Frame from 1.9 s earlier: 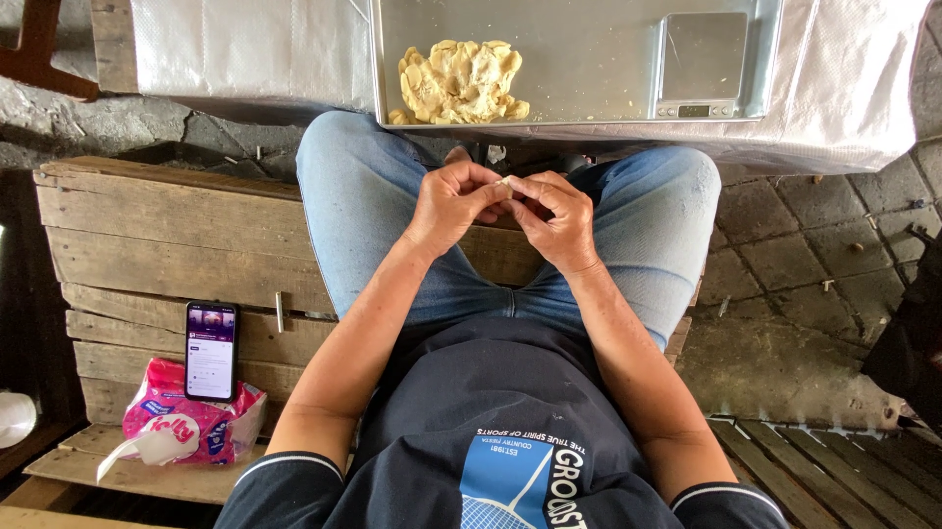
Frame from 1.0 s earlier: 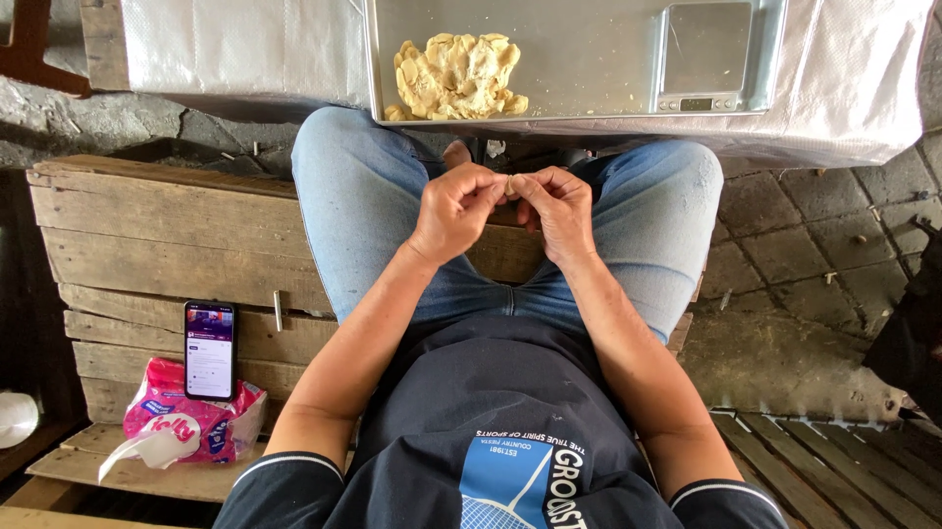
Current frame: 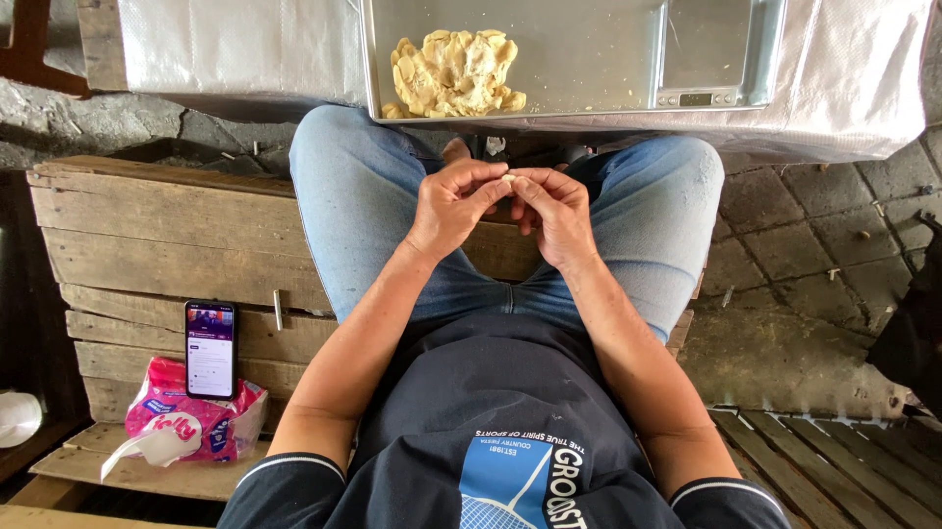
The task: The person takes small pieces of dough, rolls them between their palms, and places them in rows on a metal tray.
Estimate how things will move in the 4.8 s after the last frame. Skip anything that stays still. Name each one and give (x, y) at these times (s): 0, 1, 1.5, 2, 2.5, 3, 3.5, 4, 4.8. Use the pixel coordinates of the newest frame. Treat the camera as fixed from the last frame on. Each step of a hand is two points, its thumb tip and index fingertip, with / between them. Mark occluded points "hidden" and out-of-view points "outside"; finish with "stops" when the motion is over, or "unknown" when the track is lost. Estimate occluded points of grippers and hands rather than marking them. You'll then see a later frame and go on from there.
small oval dough piece: (509, 179) (501, 182) (521, 201) (523, 228) (523, 238) (518, 234) (514, 248) (517, 259) (519, 259)
left hand: (506, 186)/(503, 167) (496, 179)/(499, 166) (527, 226)/(520, 204) (513, 230)/(517, 219) (525, 237)/(532, 227) (523, 240)/(531, 243) (529, 258)/(527, 260) (531, 271)/(532, 261) (530, 267)/(532, 253)
right hand: (518, 179)/(514, 175) (511, 197)/(510, 187) (524, 201)/(531, 211) (522, 236)/(532, 229) (524, 235)/(527, 230) (523, 239)/(528, 227) (523, 245)/(523, 243) (517, 257)/(519, 258) (519, 261)/(522, 258)

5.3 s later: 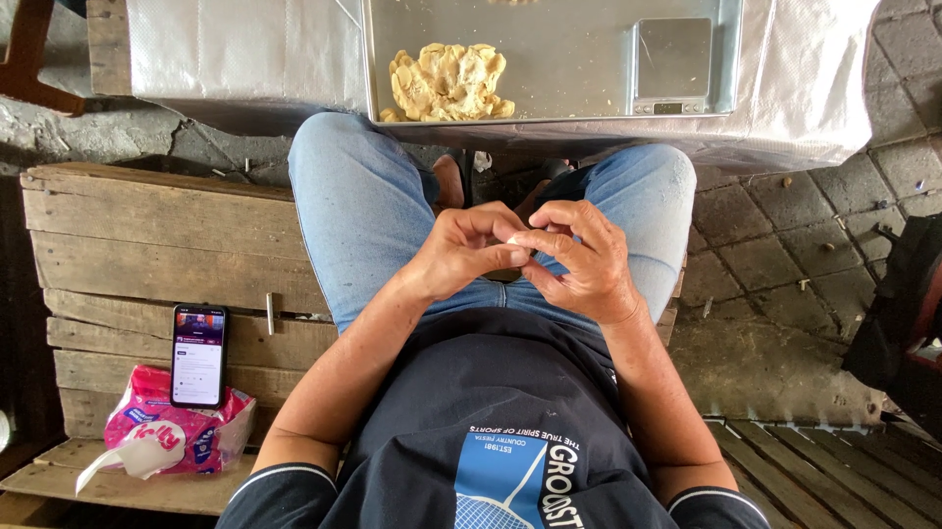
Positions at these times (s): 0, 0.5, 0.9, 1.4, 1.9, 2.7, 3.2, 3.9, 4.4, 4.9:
left hand: (526, 254)/(528, 247) (524, 257)/(528, 253) (526, 259)/(532, 251) (530, 263)/(537, 249) (532, 269)/(535, 254) (529, 268)/(532, 255) (529, 271)/(526, 261) (513, 251)/(527, 233) (463, 229)/(521, 114) (424, 202)/(495, 76)
right hand: (512, 245)/(515, 235) (511, 247)/(517, 233) (508, 252)/(512, 241) (514, 253)/(515, 244) (510, 257)/(508, 245) (509, 260)/(510, 245) (505, 261)/(508, 244) (507, 252)/(511, 237) (559, 265)/(578, 123) (500, 382)/(508, 209)

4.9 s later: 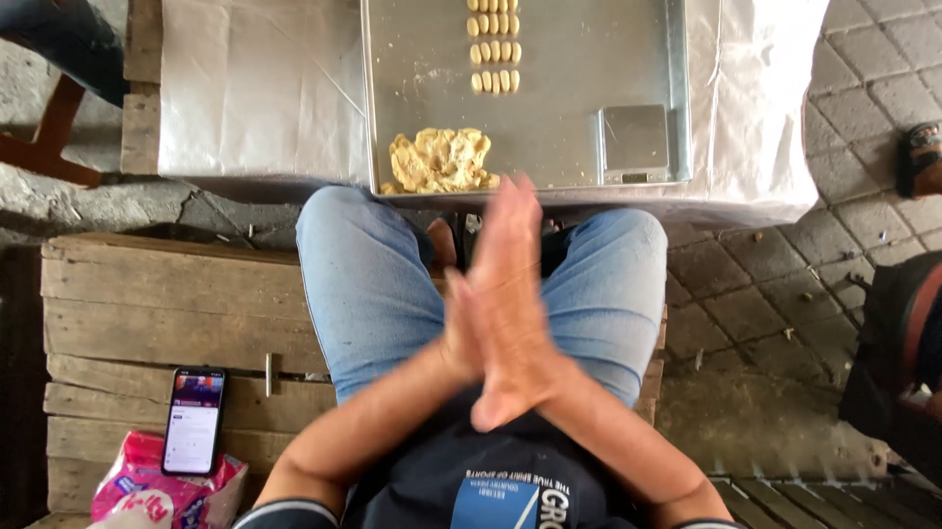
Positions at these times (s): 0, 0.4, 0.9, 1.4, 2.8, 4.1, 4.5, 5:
left hand: (423, 269)/(480, 167) (438, 312)/(486, 202) (415, 276)/(492, 179) (457, 265)/(501, 181) (404, 146)/(449, 127) (446, 162)/(447, 159) (457, 177)/(451, 172) (433, 154)/(432, 147)
right hand: (491, 426)/(492, 274) (480, 413)/(476, 259) (510, 364)/(528, 216) (547, 286)/(536, 178) (491, 102)/(495, 97) (472, 160)/(471, 153) (460, 165)/(466, 145) (461, 174)/(460, 147)

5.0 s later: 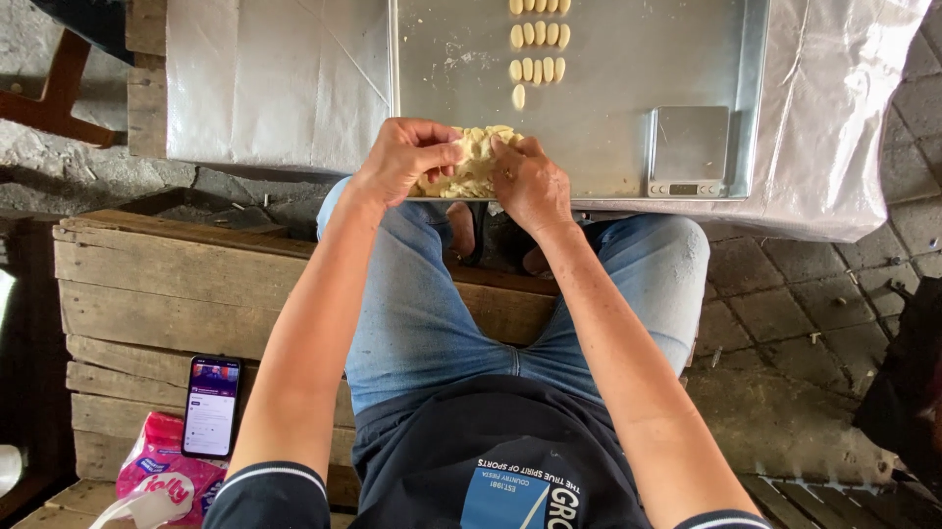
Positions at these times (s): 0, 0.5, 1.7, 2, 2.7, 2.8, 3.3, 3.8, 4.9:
small pale dough piece: (461, 148) (491, 187) (488, 204) (503, 208) (600, 180) (679, 152) (687, 153) (619, 184) (529, 279)
left hand: (465, 158)/(464, 147) (485, 186)/(487, 175) (483, 202)/(475, 184) (493, 211)/(496, 203) (493, 239)/(493, 220) (486, 242)/(490, 227) (469, 246)/(476, 234) (513, 261)/(513, 236) (521, 285)/(538, 261)
right hand: (492, 173)/(493, 143) (490, 195)/(495, 179) (489, 215)/(488, 201) (500, 215)/(507, 210) (606, 184)/(606, 183) (677, 161)/(668, 155) (727, 159)/(715, 134) (627, 190)/(626, 181) (532, 277)/(535, 270)

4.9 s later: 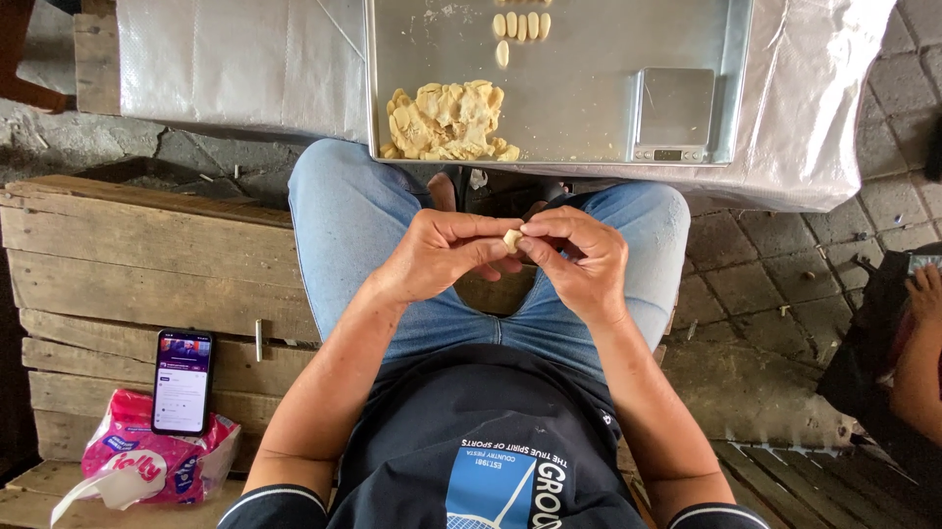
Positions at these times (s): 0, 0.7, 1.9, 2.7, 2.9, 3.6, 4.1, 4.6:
small pale dough piece: (512, 240) (512, 249) (516, 232) (515, 246) (525, 248) (658, 119) (588, 147) (534, 206)
left hand: (504, 246)/(521, 220) (514, 259)/(515, 238) (507, 232)/(512, 233) (508, 246)/(509, 234) (512, 241)/(511, 240) (444, 172)/(445, 164) (487, 182)/(486, 163) (517, 194)/(518, 193)
right hand: (515, 237)/(519, 229) (527, 251)/(526, 243) (524, 242)/(521, 232) (517, 256)/(523, 236) (508, 255)/(516, 235) (693, 116)/(686, 104) (592, 154)/(599, 140) (535, 203)/(537, 202)

